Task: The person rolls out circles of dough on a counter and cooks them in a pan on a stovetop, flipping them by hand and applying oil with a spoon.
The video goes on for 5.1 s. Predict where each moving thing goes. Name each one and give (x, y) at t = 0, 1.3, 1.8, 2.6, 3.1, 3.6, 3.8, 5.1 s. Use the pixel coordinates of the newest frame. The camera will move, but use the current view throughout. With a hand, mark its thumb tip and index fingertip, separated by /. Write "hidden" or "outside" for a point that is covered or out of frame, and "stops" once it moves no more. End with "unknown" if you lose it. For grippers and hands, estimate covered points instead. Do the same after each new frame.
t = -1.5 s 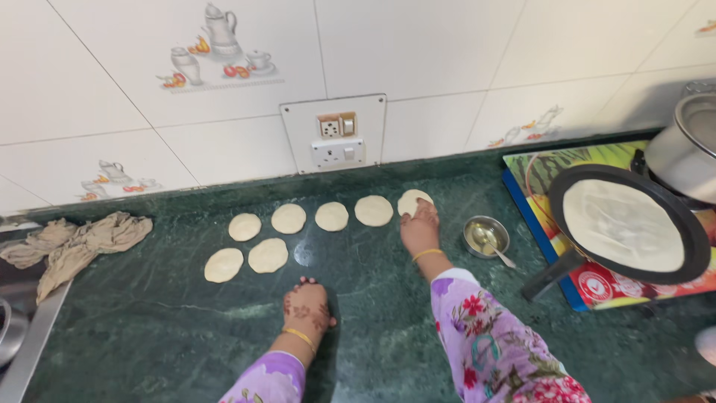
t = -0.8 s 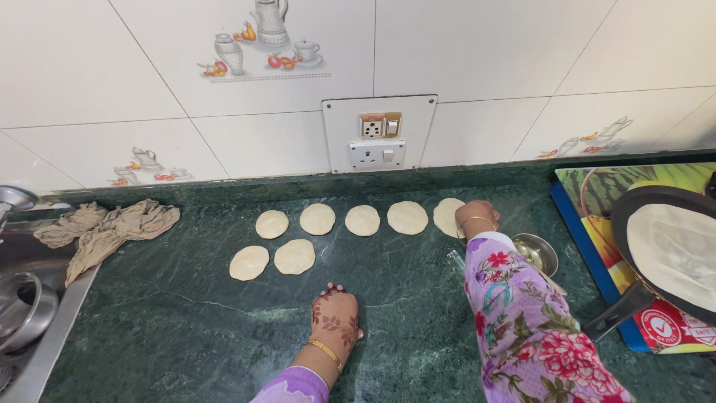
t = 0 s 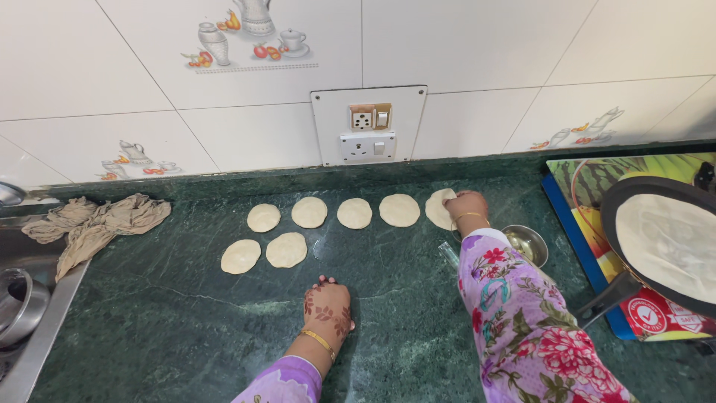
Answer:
small raw dough disc: (444, 209) (404, 307) (408, 334) (412, 338) (408, 335) (405, 333) (406, 314) (407, 315)
left hand: (341, 339)/(338, 298) (398, 311)/(391, 300) (397, 323)/(396, 320) (395, 328)/(395, 330) (398, 324)/(398, 325) (389, 320)/(399, 318) (400, 322)/(398, 320) (399, 317)/(397, 319)
right hand: (443, 201)/(452, 199) (414, 313)/(422, 286) (393, 324)/(409, 286) (414, 319)/(419, 302) (400, 322)/(406, 302) (412, 316)/(411, 308) (417, 306)/(418, 301) (408, 314)/(419, 284)

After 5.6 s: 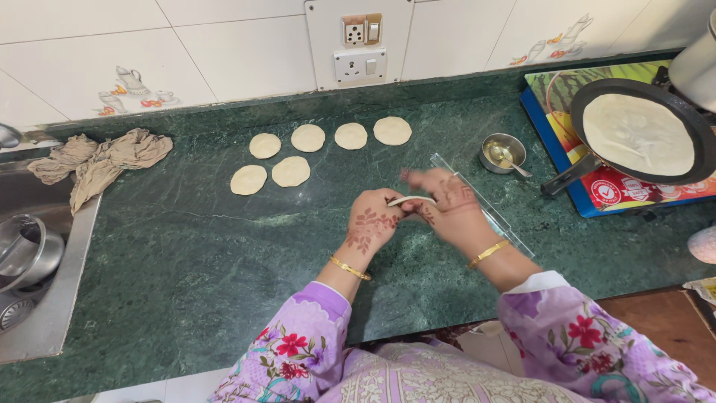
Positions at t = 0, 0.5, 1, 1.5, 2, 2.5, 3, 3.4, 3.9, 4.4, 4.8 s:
small raw dough disc: (412, 201) (412, 212) (403, 213) (416, 197) (412, 205) (422, 185) (387, 201) (381, 199) (363, 199) (354, 187) (363, 192)
left hand: (406, 205)/(406, 207) (404, 204)/(406, 205) (402, 202)/(405, 199) (402, 194)/(403, 198) (383, 171)/(408, 192) (364, 186)/(359, 195) (325, 193)/(382, 186) (322, 188)/(375, 177) (306, 193)/(356, 182) (304, 184)/(345, 165) (311, 189)/(354, 172)
right hand: (406, 203)/(408, 185) (410, 197)/(413, 190) (412, 197)/(416, 187) (419, 181)/(418, 178) (451, 179)/(410, 207) (427, 201)/(421, 192) (399, 186)/(398, 180) (472, 176)/(495, 152) (488, 162)/(499, 158) (401, 250)/(390, 227) (384, 277)/(374, 241)

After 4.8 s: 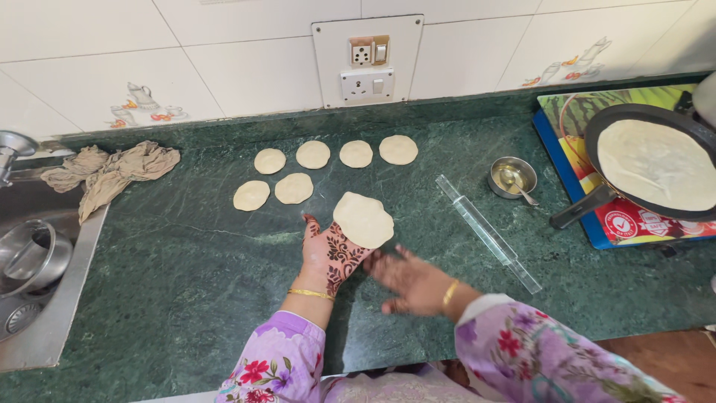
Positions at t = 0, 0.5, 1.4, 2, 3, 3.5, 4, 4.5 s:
small raw dough disc: (364, 219) (387, 231) (405, 246) (406, 245) (404, 245) (399, 243) (407, 245) (407, 248)
left hand: (311, 215)/(356, 199) (329, 217)/(382, 210) (366, 256)/(356, 239) (348, 266)/(350, 250) (350, 255)/(353, 239) (350, 252)/(353, 238) (358, 262)/(354, 238) (349, 260)/(353, 246)
right hand: (382, 307)/(374, 268) (431, 208)/(390, 227) (395, 288)/(399, 249) (410, 300)/(406, 260) (397, 270)/(403, 236) (375, 263)/(386, 224) (366, 296)/(376, 248) (392, 311)/(402, 265)

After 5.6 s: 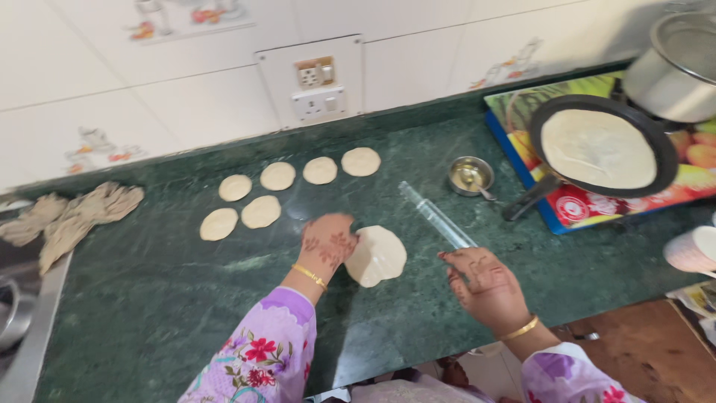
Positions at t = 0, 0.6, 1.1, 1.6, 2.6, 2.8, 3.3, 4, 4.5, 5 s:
black frying pan: (603, 147) (603, 147) (608, 147) (610, 150) (601, 149) (599, 150) (600, 127) (595, 81) (598, 138) (591, 146)
large flatbread: (599, 149) (599, 149) (608, 157) (630, 133) (599, 151) (619, 148) (624, 124) (621, 80) (619, 135) (608, 145)
left hand: (360, 229)/(346, 221) (569, 214)/(560, 178) (546, 200)/(543, 182) (552, 201)/(548, 186) (546, 203)/(545, 184) (544, 206)/(538, 183) (557, 187)/(538, 189) (560, 160)/(539, 154) (559, 188)/(539, 190) (542, 194)/(526, 192)
right hand: (452, 273)/(446, 256) (643, 182)/(645, 167) (612, 215)/(617, 195) (659, 95)/(651, 87) (607, 141)/(618, 118) (674, 174)/(680, 172) (621, 235)/(633, 241) (616, 234)/(607, 245) (655, 230)/(652, 234) (670, 225)/(663, 225)

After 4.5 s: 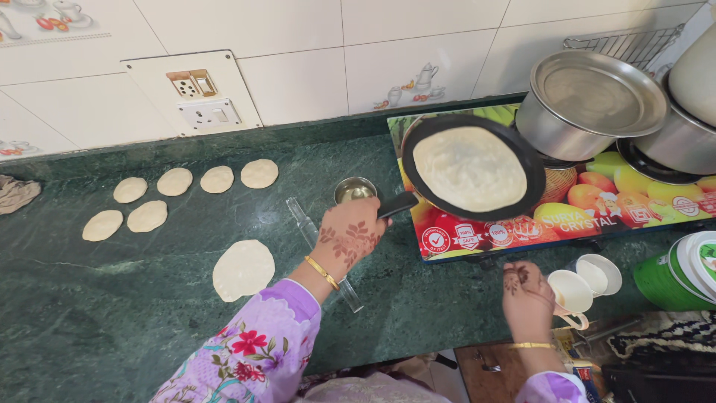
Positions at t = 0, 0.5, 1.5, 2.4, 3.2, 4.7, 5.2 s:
clear rolling pin: (322, 252) (322, 252) (322, 252) (326, 238) (252, 252) (236, 284) (246, 308)
left hand: (387, 219)/(373, 220) (386, 223)/(375, 219) (384, 213)/(367, 207) (189, 248)/(192, 231) (204, 268)/(194, 240) (188, 310)/(187, 277) (180, 327)/(192, 322)
right hand: (511, 267)/(512, 271) (516, 264)/(514, 263) (470, 278)/(463, 267) (330, 274)/(341, 264) (268, 253)/(295, 225) (243, 296)/(269, 256) (265, 285)/(274, 260)

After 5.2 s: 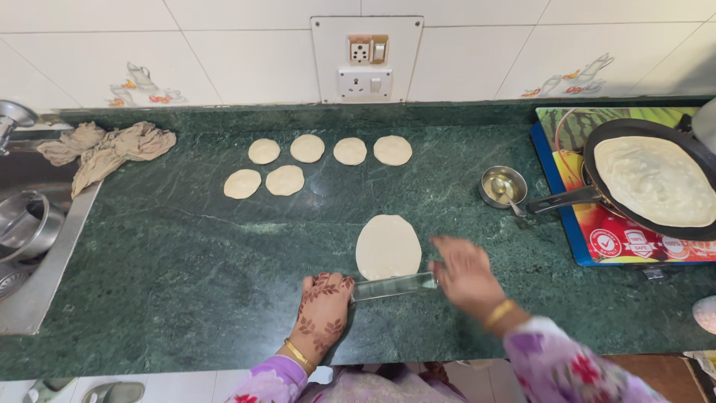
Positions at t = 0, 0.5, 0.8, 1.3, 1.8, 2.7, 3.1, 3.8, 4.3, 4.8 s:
clear rolling pin: (390, 287) (324, 298) (302, 254) (308, 222) (299, 229) (297, 241) (325, 244) (400, 221) (395, 237) (392, 252)
left hand: (339, 298)/(347, 294) (286, 322)/(281, 316) (277, 297)/(270, 305) (297, 267)/(291, 269) (287, 274)/(280, 277) (282, 286)/(275, 293) (299, 279)/(294, 283) (376, 222)/(361, 194) (363, 257)/(351, 224) (359, 275)/(346, 238)
right hand: (429, 267)/(431, 243) (395, 227)/(396, 224) (384, 237)/(385, 223) (383, 238)/(383, 240) (438, 242)/(417, 241) (363, 255)/(363, 223) (407, 229)/(404, 188) (423, 231)/(445, 204) (415, 261)/(434, 230) (415, 277)/(434, 242)

